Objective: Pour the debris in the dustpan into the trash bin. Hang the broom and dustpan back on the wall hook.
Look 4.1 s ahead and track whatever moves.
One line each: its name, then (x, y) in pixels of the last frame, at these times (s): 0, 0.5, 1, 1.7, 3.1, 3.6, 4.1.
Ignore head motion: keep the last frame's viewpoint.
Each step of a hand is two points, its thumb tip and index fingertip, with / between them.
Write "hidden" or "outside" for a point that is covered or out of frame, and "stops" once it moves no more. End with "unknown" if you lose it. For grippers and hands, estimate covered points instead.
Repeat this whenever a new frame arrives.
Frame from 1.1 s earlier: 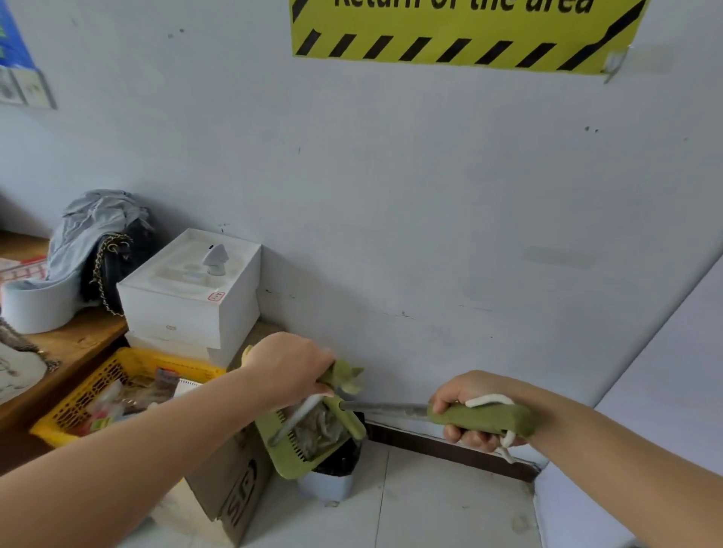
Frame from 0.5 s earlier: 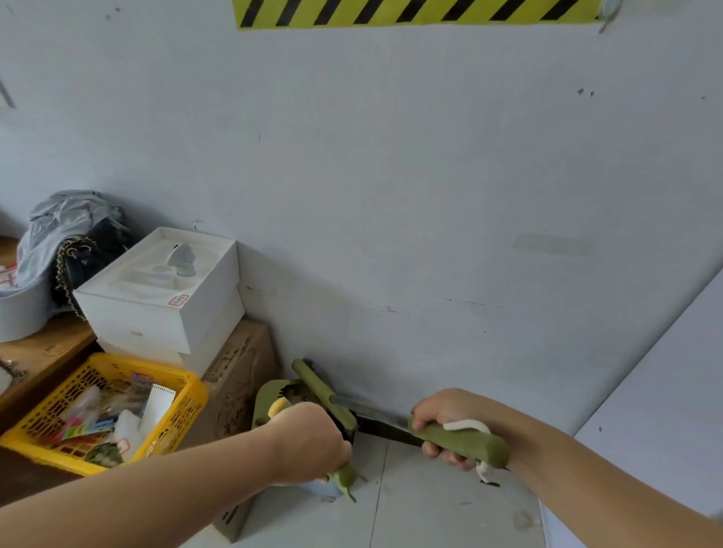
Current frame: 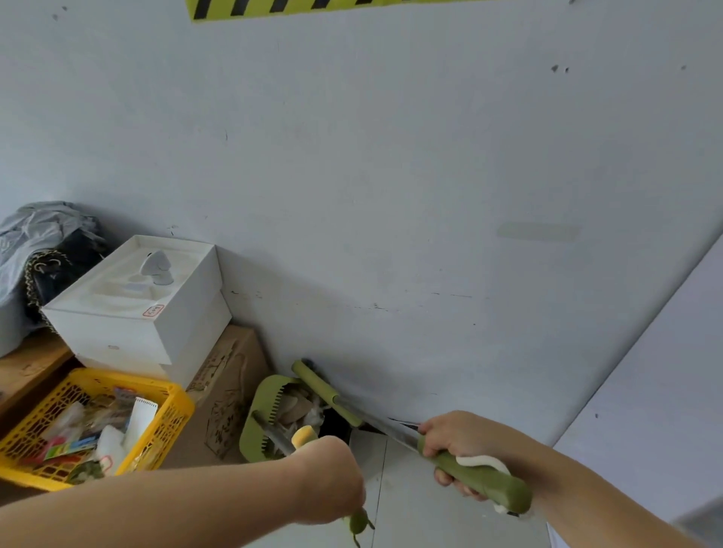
green long-handled dustpan: (275, 429) (281, 416) (284, 399) (310, 449) (285, 389) (351, 306) (389, 272)
green broom with cord loop: (401, 436) (410, 441) (409, 436) (417, 432) (363, 312) (383, 268) (404, 232)
left hand: (329, 489)/(325, 485) (342, 470)/(335, 467) (345, 461)/(338, 455) (342, 432)/(329, 407) (324, 317)/(297, 294) (361, 267)/(334, 248) (408, 231)/(380, 214)
right hand: (427, 450)/(416, 447) (440, 458)/(425, 455) (440, 454)/(429, 447) (455, 442)/(426, 436) (391, 196)/(363, 261) (340, 135)/(366, 173) (392, 96)/(410, 115)

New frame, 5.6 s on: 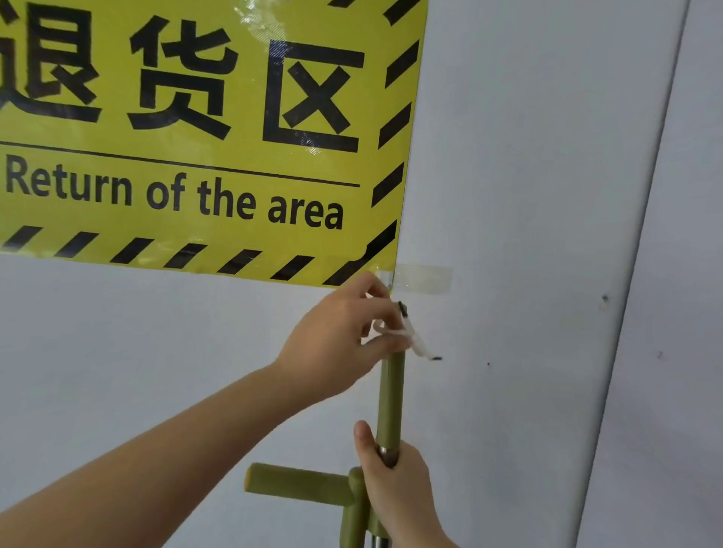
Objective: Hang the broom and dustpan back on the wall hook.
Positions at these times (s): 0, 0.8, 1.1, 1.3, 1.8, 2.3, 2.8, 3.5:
green long-handled dustpan: (352, 503) (349, 474) (347, 480) (347, 481) (338, 503) (339, 517) (339, 533) (334, 541)
green broom with cord loop: (390, 424) (389, 414) (382, 418) (380, 424) (370, 443) (368, 453) (368, 461) (365, 465)
left hand: (407, 337)/(394, 337) (382, 269)/(375, 277) (377, 282)/(369, 290) (372, 290)/(365, 299) (371, 307)/(356, 319) (372, 312)/(357, 325) (374, 316)/(358, 327) (376, 323)/(358, 339)
right hand: (364, 411)/(369, 455) (366, 409)/(374, 450) (361, 415)/(369, 454) (361, 417)/(367, 455) (351, 438)/(358, 475) (347, 446)/(352, 480) (345, 453)/(350, 484) (328, 478)/(350, 503)

